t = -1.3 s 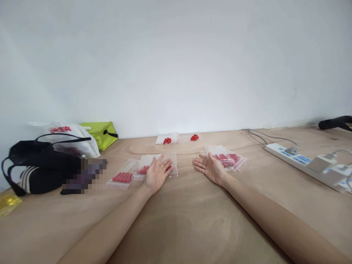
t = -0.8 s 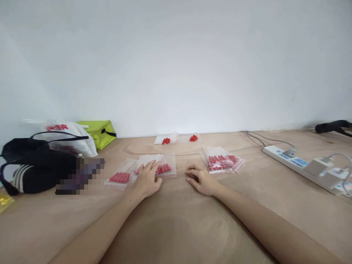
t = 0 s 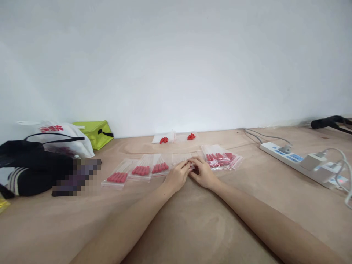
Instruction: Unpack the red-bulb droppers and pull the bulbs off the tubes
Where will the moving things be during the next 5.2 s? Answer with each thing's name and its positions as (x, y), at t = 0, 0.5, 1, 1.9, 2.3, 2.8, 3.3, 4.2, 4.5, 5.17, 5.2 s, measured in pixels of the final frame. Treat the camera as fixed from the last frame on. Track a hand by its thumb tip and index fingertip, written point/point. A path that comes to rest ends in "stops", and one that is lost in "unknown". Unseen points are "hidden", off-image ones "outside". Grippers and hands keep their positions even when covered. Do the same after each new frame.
clear zip bag: (183, 161) (180, 164) (179, 163) (180, 163) (180, 163) (178, 163) (180, 163) (175, 173) stops
left hand: (190, 170)/(195, 166) (178, 174)/(179, 178) (178, 174)/(180, 174) (178, 175)/(181, 176) (177, 172)/(179, 175) (179, 175)/(181, 178) (172, 172)/(173, 164) (171, 179)/(171, 173) (173, 178)/(171, 170) (171, 175)/(173, 167) (172, 174)/(173, 167)
right hand: (189, 172)/(186, 160) (183, 177)/(181, 172) (182, 171)/(181, 175) (183, 173)/(182, 176) (181, 174)/(178, 174) (183, 168)/(182, 170) (191, 167)/(188, 168) (188, 173)/(189, 173) (187, 175)/(185, 175) (183, 179)/(181, 169) (183, 179)/(181, 167)

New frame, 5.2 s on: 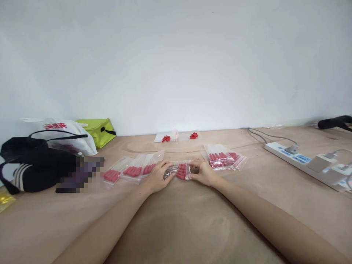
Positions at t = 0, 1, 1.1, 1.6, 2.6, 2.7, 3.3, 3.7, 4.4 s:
clear zip bag: (178, 171) (181, 175) (180, 174) (179, 172) (180, 171) (180, 171) (181, 172) (181, 175) (181, 180)
bunch of red-bulb droppers: hidden hidden hidden hidden (189, 168) (189, 168) (207, 147) (198, 157) (199, 162)
left hand: (174, 173)/(176, 166) (174, 175)/(176, 172) (173, 173)/(174, 172) (172, 173)/(172, 171) (170, 170)/(171, 170) (170, 170)/(171, 169) (172, 174)/(174, 171) (171, 175)/(172, 177) (171, 178)/(177, 173)
right hand: (186, 178)/(184, 166) (190, 181)/(183, 176) (189, 180)/(181, 173) (190, 175)/(187, 173) (187, 174)/(185, 169) (187, 171)/(184, 168) (207, 148)/(206, 146) (200, 166)/(198, 164) (191, 174)/(191, 171)

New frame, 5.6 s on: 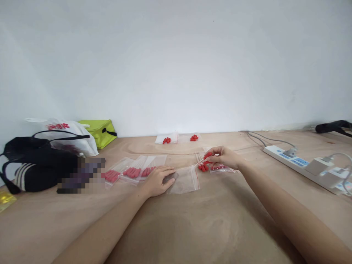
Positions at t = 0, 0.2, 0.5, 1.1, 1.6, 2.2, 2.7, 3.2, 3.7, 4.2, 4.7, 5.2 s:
clear zip bag: (183, 180) (183, 179) (183, 181) (179, 182) (113, 175) (116, 172) stops
clear zip bag: (152, 166) (152, 166) (152, 166) (152, 166) (152, 166) (157, 164) (180, 163) (177, 163) (178, 164) (177, 164) (175, 164) (172, 168)
few red-bulb droppers: (204, 159) (211, 150) (202, 154) hidden hidden hidden hidden hidden hidden hidden hidden (196, 162)
left hand: (173, 180)/(177, 172) (174, 180)/(177, 172) (174, 180)/(177, 172) (179, 173)/(175, 174) (117, 167)/(108, 167) (156, 174)/(160, 176) (181, 169)/(182, 174) (177, 169)/(178, 174) (176, 169)/(177, 174) (179, 170)/(181, 174) (174, 168)/(174, 174) (168, 168)/(168, 174)
right hand: (207, 161)/(206, 160) (213, 148)/(214, 148) (204, 155)/(199, 154) (197, 167)/(193, 168) (198, 173)/(193, 171) (197, 172)/(192, 169) (186, 170)/(184, 171) (185, 170)/(185, 171) (186, 169)/(185, 173) (185, 169)/(183, 172) (179, 172)/(177, 175) (182, 182)/(179, 183)

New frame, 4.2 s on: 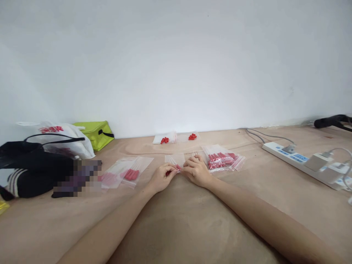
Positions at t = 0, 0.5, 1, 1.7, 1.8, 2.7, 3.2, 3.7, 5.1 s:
clear zip bag: (175, 164) (173, 165) (169, 169) (167, 176) (167, 176) (167, 176) (166, 173) (166, 171) (169, 171)
bunch of red-bulb droppers: hidden hidden hidden hidden hidden (179, 168) (192, 158) (195, 158) (196, 162)
left hand: (177, 170)/(180, 175) (171, 168)/(172, 174) (165, 169)/(166, 175) (168, 183)/(170, 171) (168, 183)/(169, 172) (166, 180)/(165, 172) (167, 179)/(165, 172) (167, 178)/(167, 169) (168, 175)/(169, 168)
right hand: (183, 170)/(181, 172) (177, 173)/(175, 175) (180, 183)/(178, 184) (179, 180)/(173, 172) (178, 182)/(173, 174) (181, 172)/(183, 164) (196, 154)/(199, 150) (197, 162)/(191, 161) (195, 163)/(194, 164)

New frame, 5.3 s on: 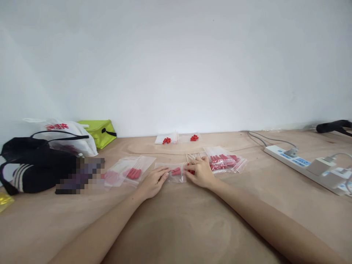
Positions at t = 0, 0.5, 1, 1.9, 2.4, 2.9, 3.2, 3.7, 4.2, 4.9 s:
clear zip bag: (172, 173) (172, 175) (172, 172) (172, 173) (149, 159) (138, 165) (132, 166) stops
clear zip bag: (137, 170) (137, 170) (137, 170) (137, 170) (137, 170) (151, 172) (160, 173) (175, 175) (176, 169) (173, 167)
few red-bulb droppers: hidden (176, 177) (190, 164) (195, 164) stops
left hand: (168, 173)/(172, 170) (170, 180)/(171, 167) (168, 178)/(172, 168) (164, 174)/(159, 165) (141, 159)/(134, 147) (147, 171)/(141, 171) (149, 170)/(150, 171) (174, 189)/(178, 173) (171, 181)/(173, 176) (174, 176)/(173, 181)
right hand: (185, 171)/(185, 172) (177, 180)/(182, 173) (189, 165)/(189, 165) (202, 170)/(199, 167) (199, 174)/(197, 175) (200, 174)/(197, 175) (199, 174)/(197, 175) (188, 177)/(184, 176) (183, 171)/(182, 174) (180, 175)/(177, 177)

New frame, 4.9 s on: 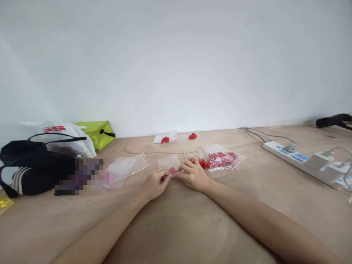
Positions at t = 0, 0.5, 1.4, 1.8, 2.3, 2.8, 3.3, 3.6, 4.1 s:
clear zip bag: (170, 166) (170, 167) (172, 182) (170, 181) (170, 181) (170, 181) (170, 180) (171, 180) (171, 185)
bunch of red-bulb droppers: hidden hidden hidden hidden hidden hidden (180, 175) (190, 163) (185, 158)
left hand: (172, 175)/(171, 180) (171, 174)/(169, 180) (172, 191)/(175, 177) (171, 188)/(173, 176) stops
right hand: (178, 174)/(175, 176) (177, 179)/(175, 181) (186, 181)/(184, 178) (183, 179)/(174, 175) (178, 189)/(174, 176) (181, 185)/(178, 181) (180, 179)/(178, 180) (194, 159)/(193, 162) (185, 159)/(181, 160)

